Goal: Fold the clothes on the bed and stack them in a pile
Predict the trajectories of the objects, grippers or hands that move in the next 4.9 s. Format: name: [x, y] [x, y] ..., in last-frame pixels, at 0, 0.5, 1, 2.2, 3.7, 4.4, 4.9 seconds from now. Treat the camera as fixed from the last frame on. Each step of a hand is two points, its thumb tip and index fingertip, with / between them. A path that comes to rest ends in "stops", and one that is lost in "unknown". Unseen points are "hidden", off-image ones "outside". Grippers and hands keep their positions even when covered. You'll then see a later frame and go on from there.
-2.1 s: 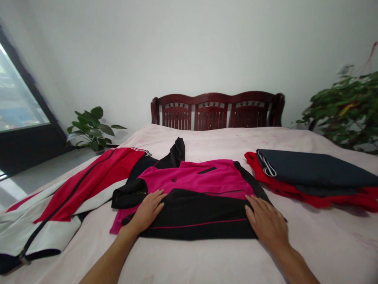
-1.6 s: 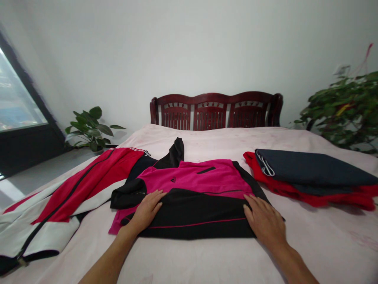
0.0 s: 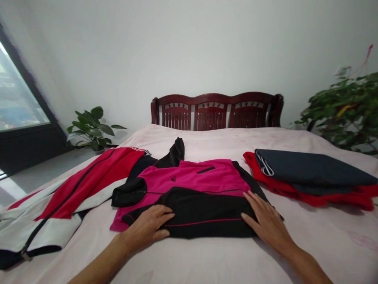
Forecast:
pink and black track jacket: [197, 197] [196, 197] [198, 205] [193, 203] [200, 211] [201, 207] [198, 208]
left hand: [168, 231]/[176, 215] [145, 220]/[168, 209] [140, 238]/[166, 221] [157, 170]/[154, 169] [178, 168]/[176, 169] [186, 188]/[191, 184] [180, 185]/[182, 178]
right hand: [246, 213]/[244, 195] [270, 223]/[244, 206] [288, 242]/[253, 221] [229, 162]/[226, 164] [207, 192]/[201, 193] [209, 176]/[206, 180] [191, 165]/[192, 167]

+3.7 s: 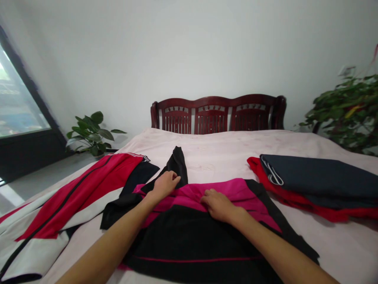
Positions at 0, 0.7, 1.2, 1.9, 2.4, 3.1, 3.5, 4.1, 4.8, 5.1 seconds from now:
left hand: [178, 176]/[175, 177] [186, 200]/[192, 194] [179, 196]/[181, 188] [153, 188]/[153, 193] [155, 185]/[151, 193] [156, 185]/[151, 192] [156, 184]/[153, 191] [153, 185]/[151, 192] [175, 206]/[177, 195] [156, 196]/[158, 190]
right hand: [209, 204]/[202, 205] [211, 185]/[208, 189] [191, 172]/[192, 175] [219, 204]/[216, 197] [214, 178]/[216, 180] [248, 181]/[251, 181] [260, 176]/[259, 181] [257, 176]/[257, 177] [233, 191]/[232, 181] [236, 193]/[235, 183]

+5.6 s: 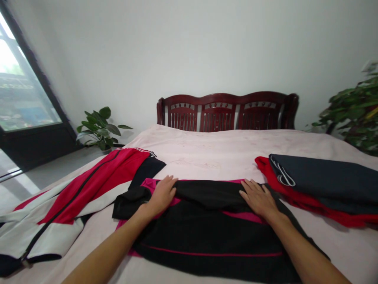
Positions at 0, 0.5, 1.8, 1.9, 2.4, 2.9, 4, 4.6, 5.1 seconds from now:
left hand: [173, 189]/[177, 180] [194, 206]/[193, 193] [163, 186]/[163, 184] [163, 185]/[163, 185] [162, 178]/[163, 180] [196, 198]/[193, 188] [149, 181]/[153, 181] [167, 190]/[177, 185] [161, 185]/[166, 181]
right hand: [242, 191]/[242, 182] [242, 190]/[241, 182] [219, 194]/[215, 190] [201, 205]/[198, 200] [201, 225]/[192, 226] [247, 187]/[243, 179] [246, 192]/[247, 183] [247, 192]/[247, 183] [189, 208]/[186, 210]

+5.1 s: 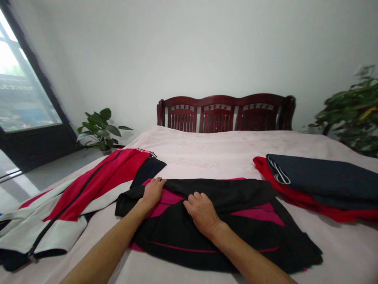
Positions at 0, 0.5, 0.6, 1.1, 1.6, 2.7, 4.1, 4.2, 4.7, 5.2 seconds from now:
pink and black track jacket: [214, 218] [207, 220] [208, 218] [207, 218] [210, 219] [186, 221] [182, 225] [183, 225] [185, 221] [184, 221]
left hand: [162, 185]/[167, 181] [164, 184]/[170, 179] [183, 185]/[186, 179] unknown
right hand: [190, 206]/[187, 208] [209, 203]/[202, 201] [224, 188]/[219, 181] [254, 189]/[252, 182] [281, 199]/[270, 208] [193, 171]/[188, 174] [197, 213]/[193, 198] [197, 213]/[193, 198] [210, 212]/[206, 201] unknown

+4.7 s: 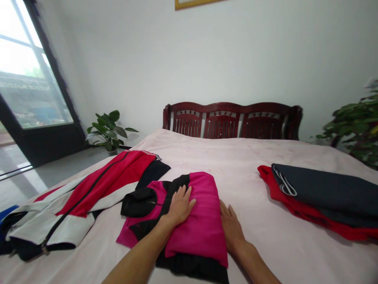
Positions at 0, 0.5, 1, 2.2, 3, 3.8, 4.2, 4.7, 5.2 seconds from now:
pink and black track jacket: [188, 226] [188, 225] [188, 223] [190, 220] [257, 184] [319, 188] [353, 191] stops

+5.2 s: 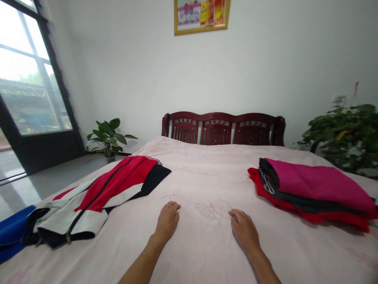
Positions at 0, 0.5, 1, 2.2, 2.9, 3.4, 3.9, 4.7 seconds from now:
red, white and navy zip jacket: [102, 194] [102, 194] [102, 194] [110, 185] [178, 197] [181, 201] [190, 201] [232, 224]
left hand: [175, 213]/[181, 208] [175, 213]/[181, 210] [176, 213]/[181, 209] [106, 194]/[107, 188] [193, 211]/[193, 202] [161, 186]/[157, 187] [202, 182]/[200, 171] [180, 207]/[183, 203]
right hand: [235, 218]/[230, 213] [235, 217]/[230, 213] [235, 217]/[230, 213] [235, 214]/[230, 211] [237, 211]/[232, 209] [214, 216]/[214, 203] [188, 257]/[183, 223] [204, 229]/[197, 219]

